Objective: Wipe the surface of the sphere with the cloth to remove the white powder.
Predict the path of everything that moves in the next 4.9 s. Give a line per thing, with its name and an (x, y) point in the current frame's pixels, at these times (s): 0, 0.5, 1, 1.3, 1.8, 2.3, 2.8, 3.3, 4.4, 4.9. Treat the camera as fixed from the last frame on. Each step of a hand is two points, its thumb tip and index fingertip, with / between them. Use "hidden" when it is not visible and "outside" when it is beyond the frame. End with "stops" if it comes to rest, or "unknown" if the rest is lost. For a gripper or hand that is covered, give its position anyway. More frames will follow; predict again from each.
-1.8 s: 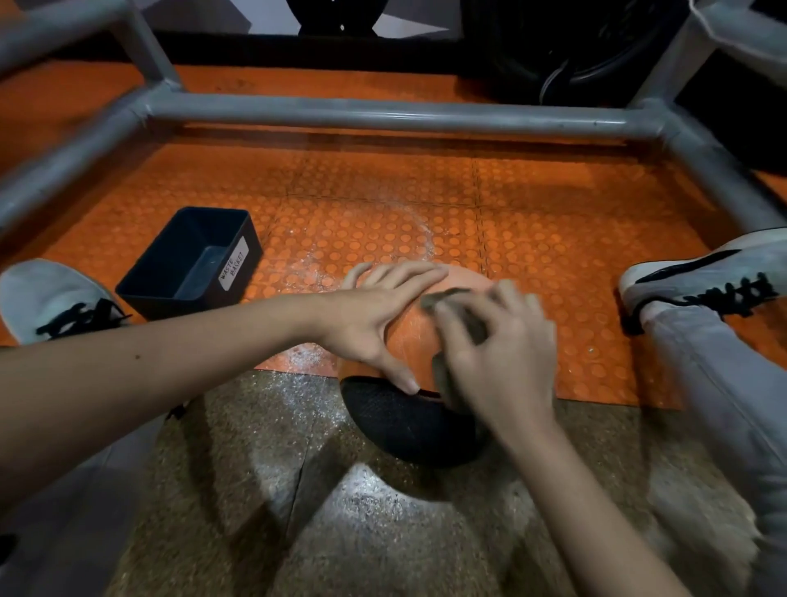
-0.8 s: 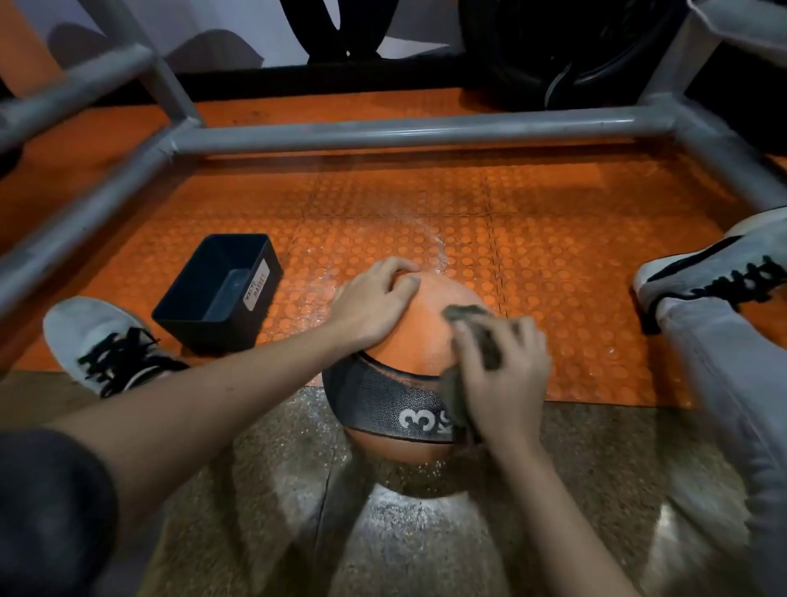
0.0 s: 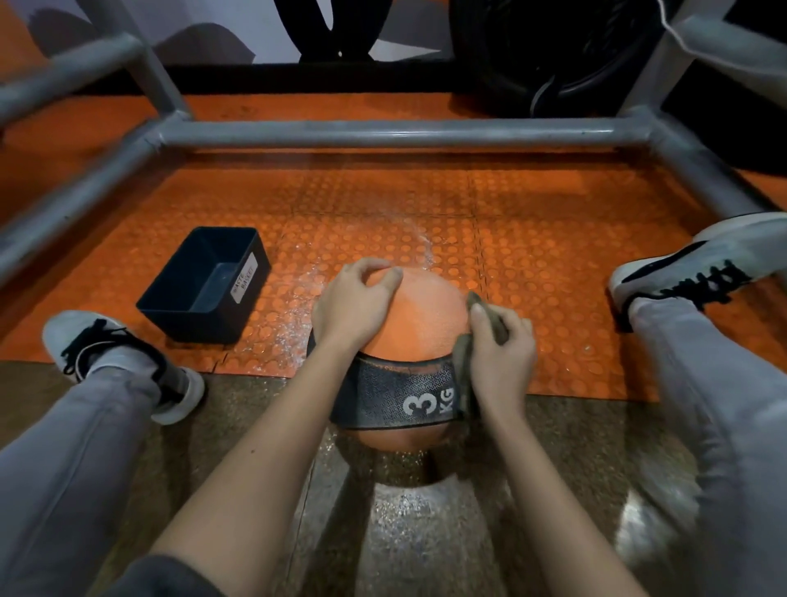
orange and black medicine ball: (401, 359) (394, 360) (410, 371) (407, 369) (422, 362) (424, 365) (420, 368) (413, 379) (418, 371) (419, 373)
gray-green cloth: (473, 348) (460, 347) (495, 336) (438, 347) (439, 326) (456, 328) (466, 335) (434, 354) (361, 324) (344, 340)
left hand: (398, 263)/(392, 262) (387, 269)/(374, 264) (401, 309)/(392, 284) (377, 310)/(380, 288) (455, 360)/(408, 276) (470, 369)/(415, 281) (443, 353)/(407, 286) (440, 330)/(410, 292) (360, 294)/(348, 267) (352, 304)/(356, 293)
right hand: (478, 306)/(473, 310) (462, 297)/(457, 298) (484, 289)/(477, 294) (419, 307)/(423, 303) (404, 313)/(403, 309) (426, 311)/(425, 307) (432, 293)/(431, 291) (456, 266)/(421, 266) (433, 302)/(418, 277) (447, 304)/(428, 287)

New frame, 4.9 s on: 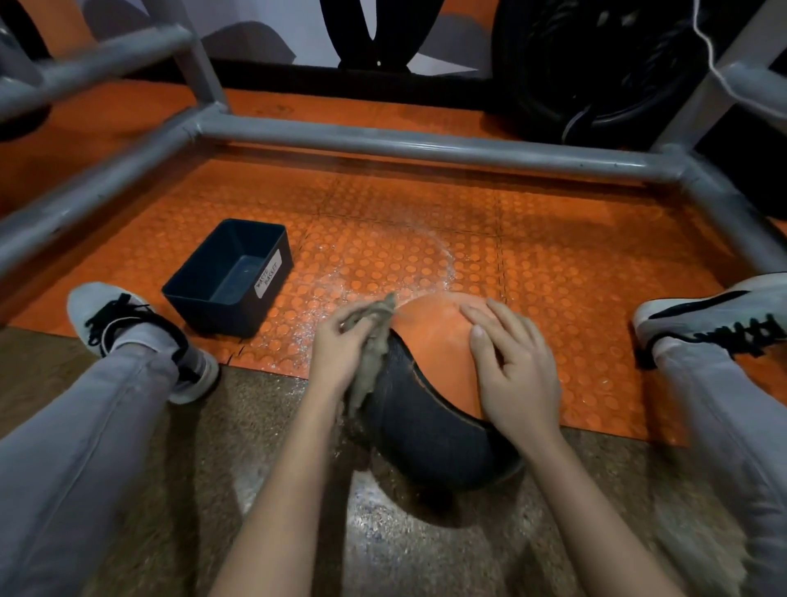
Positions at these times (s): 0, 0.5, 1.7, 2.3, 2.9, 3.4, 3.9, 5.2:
orange and black medicine ball: (445, 390) (455, 386) (458, 407) (451, 394) (465, 403) (462, 412) (460, 414) (457, 416)
gray-green cloth: (369, 348) (421, 352) (462, 387) (426, 394) (455, 412) (439, 414) (454, 423) (409, 379)
left hand: (381, 313)/(385, 302) (431, 305)/(432, 290) (472, 355)/(473, 337) (430, 357)/(434, 339) (467, 389)/(470, 376) (453, 374)/(458, 364) (465, 384)/(470, 376) (426, 317)/(431, 314)
right hand: (481, 325)/(461, 304) (480, 317)/(464, 295) (490, 313)/(468, 294) (464, 320)/(445, 303) (508, 315)/(512, 290) (482, 329)/(482, 304) (489, 338)/(480, 311) (472, 332)/(465, 311)

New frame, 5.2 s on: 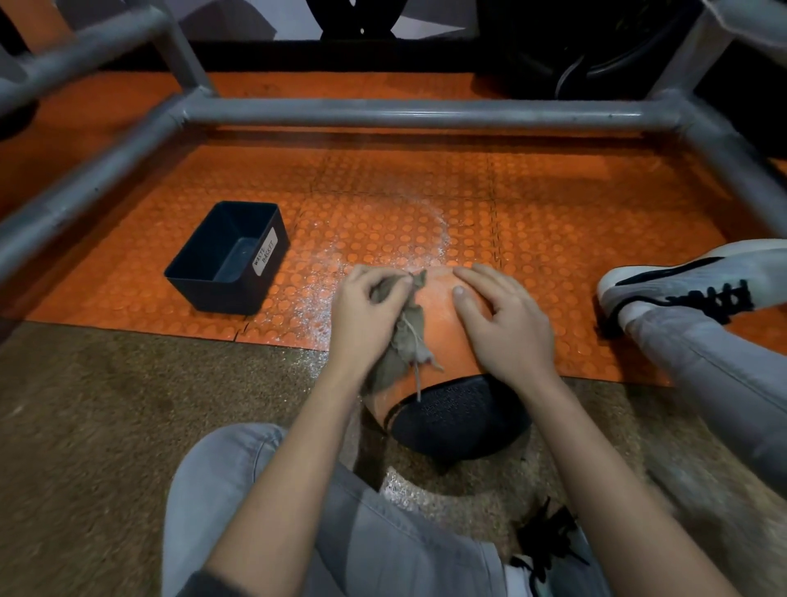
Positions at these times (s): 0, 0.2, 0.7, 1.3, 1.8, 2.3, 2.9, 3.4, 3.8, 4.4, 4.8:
gray-green cloth: (400, 332) (423, 348) (408, 351) (382, 321) (379, 341) (379, 335) (398, 339) (391, 378) (399, 349) (395, 353) (374, 315)
left hand: (413, 273)/(417, 270) (438, 295)/(438, 294) (423, 289)/(425, 290) (395, 273)/(401, 272) (398, 280)/(402, 278) (396, 275)/(400, 273) (416, 274)/(419, 272) (416, 324)/(416, 310) (423, 293)/(431, 286) (420, 300)/(428, 293) (398, 258)/(404, 254)
right hand: (456, 284)/(451, 266) (463, 277)/(460, 261) (473, 279)/(470, 263) (421, 385)/(449, 270) (455, 401)/(451, 276) (432, 389)/(433, 272) (421, 373)/(428, 268) (422, 376)/(436, 262) (422, 378)/(439, 264) (422, 382)/(434, 267) (414, 388)/(432, 270)

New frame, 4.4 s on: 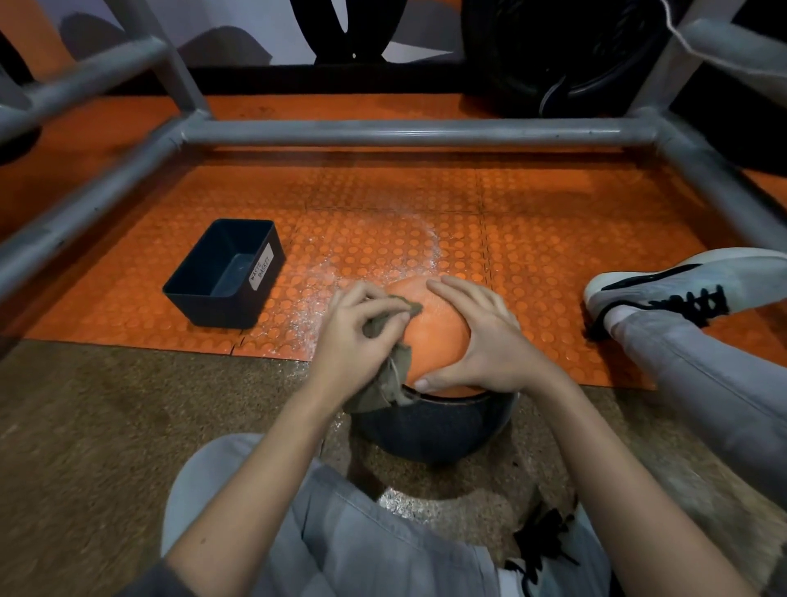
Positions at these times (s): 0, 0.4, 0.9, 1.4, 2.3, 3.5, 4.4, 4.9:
gray-green cloth: (386, 361) (366, 326) (387, 351) (394, 375) (391, 338) (393, 336) (465, 323) (505, 323)
left hand: (409, 309)/(416, 303) (388, 271)/(394, 266) (407, 293)/(411, 287) (426, 322)/(429, 318) (409, 284)/(411, 282) (418, 268)/(416, 274) (417, 297)/(445, 288) (416, 272)/(406, 264)
right hand: (412, 388)/(422, 278) (405, 394)/(421, 280) (407, 384)/(421, 276) (400, 388)/(417, 280) (407, 386)/(420, 277) (419, 308)/(417, 268) (492, 256)/(478, 251) (493, 309)/(480, 266)

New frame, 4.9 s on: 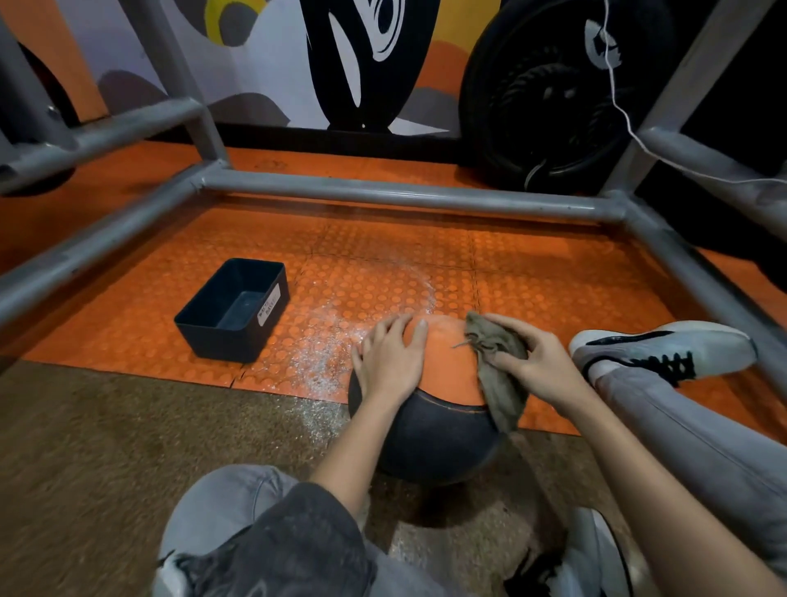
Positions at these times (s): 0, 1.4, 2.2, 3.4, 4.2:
gray-green cloth: (498, 367) (475, 359) (456, 364) (458, 361) (448, 363)
left hand: (421, 317)/(411, 310) (473, 376)/(434, 310) (463, 395)/(420, 313) stops
right hand: (487, 354)/(477, 315) (451, 318)/(447, 320) (439, 341)/(435, 342) (439, 326)/(435, 327) (430, 327)/(423, 329)

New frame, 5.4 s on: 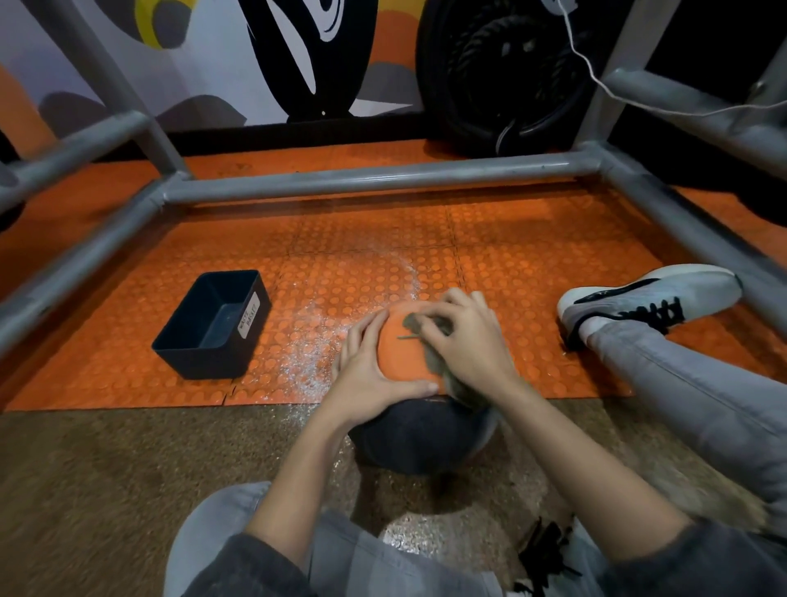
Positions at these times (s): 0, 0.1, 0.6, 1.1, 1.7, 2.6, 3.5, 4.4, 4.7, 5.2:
orange and black medicine ball: (421, 388) (416, 387) (402, 384) (402, 383) (398, 385) (388, 384) stops
gray-green cloth: (440, 351) (481, 356) (472, 359) (463, 359) (447, 358) (413, 386) (431, 372) (430, 385) (464, 372) (463, 372)
left hand: (440, 386)/(393, 305) (436, 385)/(389, 306) (401, 380)/(362, 310) (406, 375)/(362, 309) (387, 351)/(349, 303) (386, 349)/(380, 302) (392, 358)/(384, 308) (373, 336)/(376, 302) (380, 337)/(383, 309) (385, 339)/(396, 312)
right hand: (417, 311)/(411, 313) (458, 305)/(449, 309) (461, 315)/(454, 319) (451, 312)/(443, 317) (439, 318)/(434, 325) (400, 362)/(392, 358) (420, 335)/(412, 334) (428, 345)/(421, 342) (449, 331)/(440, 330) (449, 332)/(441, 334)

